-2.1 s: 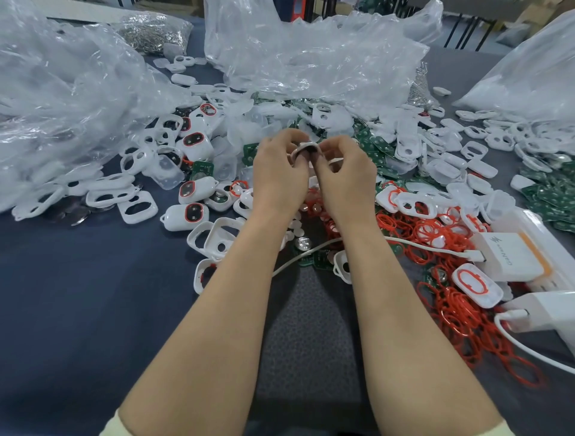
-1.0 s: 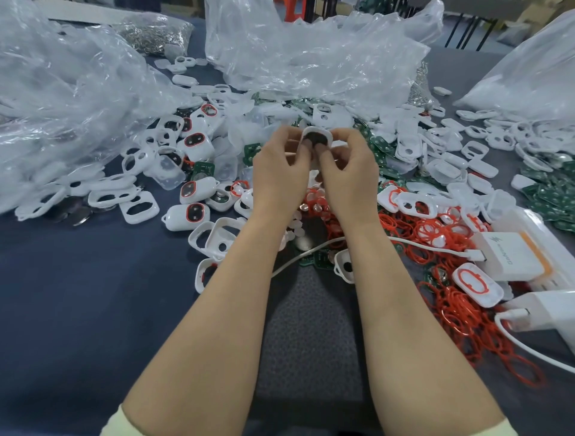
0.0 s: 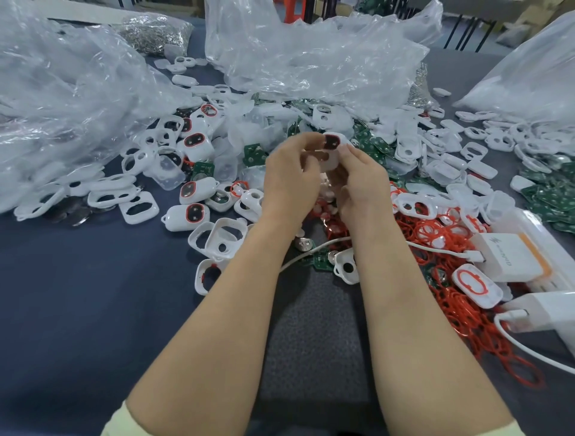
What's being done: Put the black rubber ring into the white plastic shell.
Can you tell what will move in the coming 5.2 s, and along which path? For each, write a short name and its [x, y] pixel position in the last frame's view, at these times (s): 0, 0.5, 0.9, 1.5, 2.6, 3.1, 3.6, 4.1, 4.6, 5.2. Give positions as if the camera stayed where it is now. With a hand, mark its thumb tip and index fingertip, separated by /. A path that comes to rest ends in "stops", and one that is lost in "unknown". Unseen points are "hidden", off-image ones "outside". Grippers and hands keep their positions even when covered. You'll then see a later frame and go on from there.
white plastic shell with dark window: [331, 148] [325, 143] [295, 140] [278, 141] [282, 140] [284, 141] [292, 145] [300, 148] stops
small white round button: hidden hidden hidden hidden hidden hidden [319, 170] [328, 147] [335, 145] [325, 148]
left hand: [304, 156]/[325, 142] [315, 134]/[322, 141] [292, 134]/[290, 142] [270, 143]/[268, 131] [280, 144]/[276, 139] [282, 146]/[278, 138] [289, 147]/[285, 139] [296, 151]/[291, 143] [298, 153]/[291, 141] [302, 154]/[298, 142]
right hand: [335, 149]/[327, 147] [328, 144]/[322, 148] [312, 157]/[296, 142] [288, 226]/[294, 219] [308, 179]/[310, 174] [325, 170]/[321, 168] [319, 168]/[318, 170] [332, 147]/[333, 144] [333, 146]/[334, 137] [325, 145]/[325, 137]

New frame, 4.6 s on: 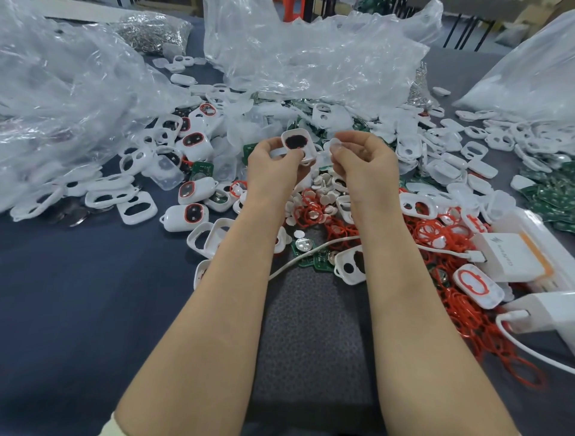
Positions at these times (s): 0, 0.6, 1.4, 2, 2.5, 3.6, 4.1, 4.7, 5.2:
white plastic shell with dark window: [298, 147] [302, 147] [313, 148] [313, 148] [314, 144] [316, 149] [316, 145] [316, 150] [288, 138]
small white round button: [334, 145] [324, 148] [319, 158] hidden hidden hidden hidden hidden hidden
left hand: [297, 152]/[290, 141] [301, 154]/[297, 141] [318, 155]/[314, 144] [310, 158]/[315, 155] [312, 156]/[315, 150] [312, 160]/[314, 158] [311, 157]/[312, 152] [309, 156]/[310, 155] [288, 143]/[286, 141]
right hand: [332, 145]/[333, 137] [325, 144]/[324, 137] [316, 152]/[329, 145] [315, 154]/[321, 149] [316, 155]/[317, 149] [315, 157]/[317, 154] [315, 155]/[314, 152] [315, 159]/[315, 157] [317, 140]/[317, 144]

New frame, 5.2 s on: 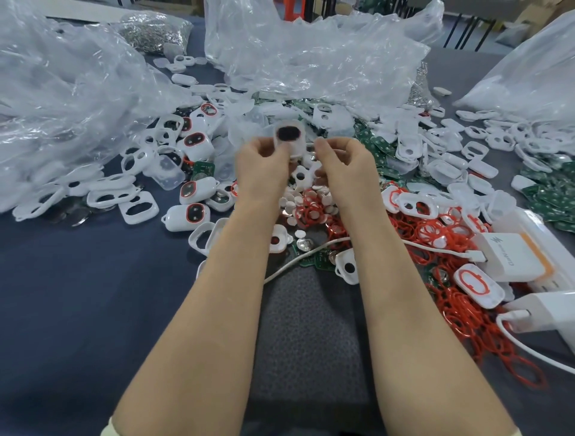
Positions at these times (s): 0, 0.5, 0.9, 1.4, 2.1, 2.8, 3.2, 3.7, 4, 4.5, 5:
white plastic shell with dark window: [289, 138] [236, 122] [300, 142] [311, 149] [310, 146] [312, 148] [312, 149] [322, 148] [321, 151] [327, 157] [328, 159]
translucent plastic liner: hidden [264, 178] [333, 148] [347, 146] hidden hidden hidden hidden hidden hidden hidden
left hand: [289, 143]/[287, 142] [238, 125]/[235, 128] [298, 146]/[295, 147] [309, 156]/[307, 149] [313, 156]/[307, 147] [314, 160]/[308, 150] [313, 159]/[308, 151] [317, 162]/[318, 151] [319, 155]/[315, 156] [320, 166]/[324, 153] [326, 167]/[327, 155]
right hand: [319, 141]/[319, 145] [270, 169]/[269, 161] [343, 150]/[340, 146] [357, 151]/[363, 144] [323, 148]/[322, 145] [321, 152]/[320, 152] [318, 147]/[332, 144] [319, 154]/[325, 148] [323, 151]/[325, 148] [321, 154]/[322, 154] [325, 158]/[323, 157]

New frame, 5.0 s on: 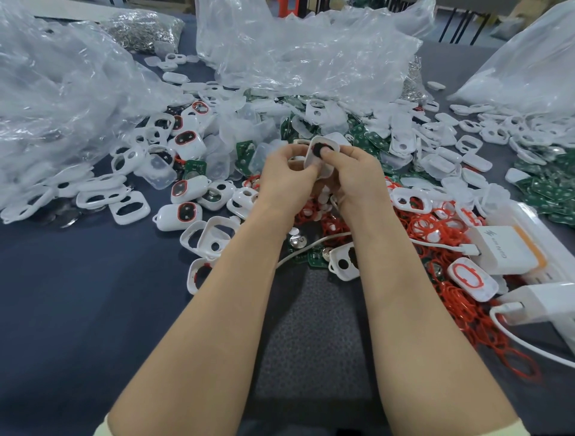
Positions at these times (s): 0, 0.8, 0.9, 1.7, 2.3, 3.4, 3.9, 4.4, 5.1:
white plastic shell with dark window: [321, 156] [321, 157] [320, 155] [322, 152] [320, 163] [320, 160] [302, 151] [319, 161] [295, 152]
left hand: [318, 164]/[319, 151] [322, 171]/[313, 163] [322, 171]/[315, 164] [323, 164]/[317, 158] [323, 177]/[315, 166] [319, 168]/[321, 155] [306, 160]/[299, 145] [319, 170]/[316, 152] [299, 157]/[288, 143]
right hand: [318, 155]/[315, 153] [318, 155]/[323, 153] [319, 154]/[323, 152] [321, 152]/[325, 147] [318, 163]/[321, 158] [317, 155]/[330, 155] [367, 138]/[367, 137] [320, 152]/[326, 159] [345, 159]/[349, 162]

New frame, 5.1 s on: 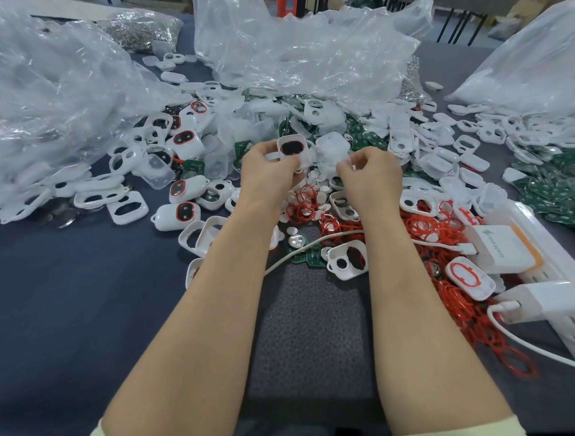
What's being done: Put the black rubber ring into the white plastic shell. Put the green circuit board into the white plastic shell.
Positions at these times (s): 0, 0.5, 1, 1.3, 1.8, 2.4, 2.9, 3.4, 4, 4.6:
white plastic shell with dark window: [294, 152] [306, 157] [316, 163] [315, 161] [316, 159] [295, 154] [295, 155] [301, 158] [310, 164] [315, 169]
translucent plastic liner: [333, 156] [328, 134] [319, 157] [315, 161] [315, 158] [295, 154] [295, 155] [301, 158] [310, 165] hidden
green circuit board: hidden hidden hidden hidden hidden hidden hidden [353, 140] [326, 150] [316, 163]
left hand: [298, 157]/[287, 143] [275, 131]/[304, 148] [310, 150]/[314, 155] [313, 174]/[310, 153] [313, 162]/[314, 156] [290, 145]/[290, 141] [293, 147]/[287, 142] [297, 152]/[293, 146] [289, 143]/[306, 150] [295, 143]/[311, 152]
right hand: [343, 158]/[347, 161] [343, 133]/[340, 128] [324, 145]/[322, 148] [323, 147]/[325, 141] [313, 149]/[309, 154] [366, 159]/[360, 156] [359, 167]/[355, 150] [358, 139]/[359, 134] [336, 144]/[333, 135] [325, 152]/[320, 145]

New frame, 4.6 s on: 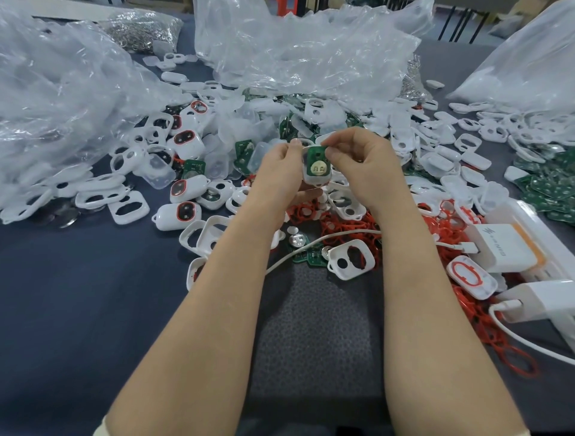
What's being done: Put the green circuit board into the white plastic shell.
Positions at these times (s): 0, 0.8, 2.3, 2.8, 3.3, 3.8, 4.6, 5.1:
white plastic shell with dark window: [316, 168] [316, 168] [308, 154] [314, 151] [289, 142] [285, 138] [296, 142] [298, 144]
green circuit board: [317, 162] [316, 163] [308, 150] [313, 146] [288, 140] [284, 136] [295, 140] [297, 142]
left hand: [295, 141]/[312, 151] [295, 140]/[311, 152] [309, 155]/[308, 143] [312, 154]/[313, 139] [288, 144]/[283, 138] [282, 140]/[278, 137] [292, 143]/[289, 139] [297, 144]/[294, 141]
right hand: [326, 151]/[321, 144] [325, 151]/[317, 144] [315, 148]/[311, 148] [320, 143]/[315, 145] [396, 165]/[383, 159] [351, 164]/[347, 153] [360, 165]/[356, 159] [336, 142]/[330, 147]

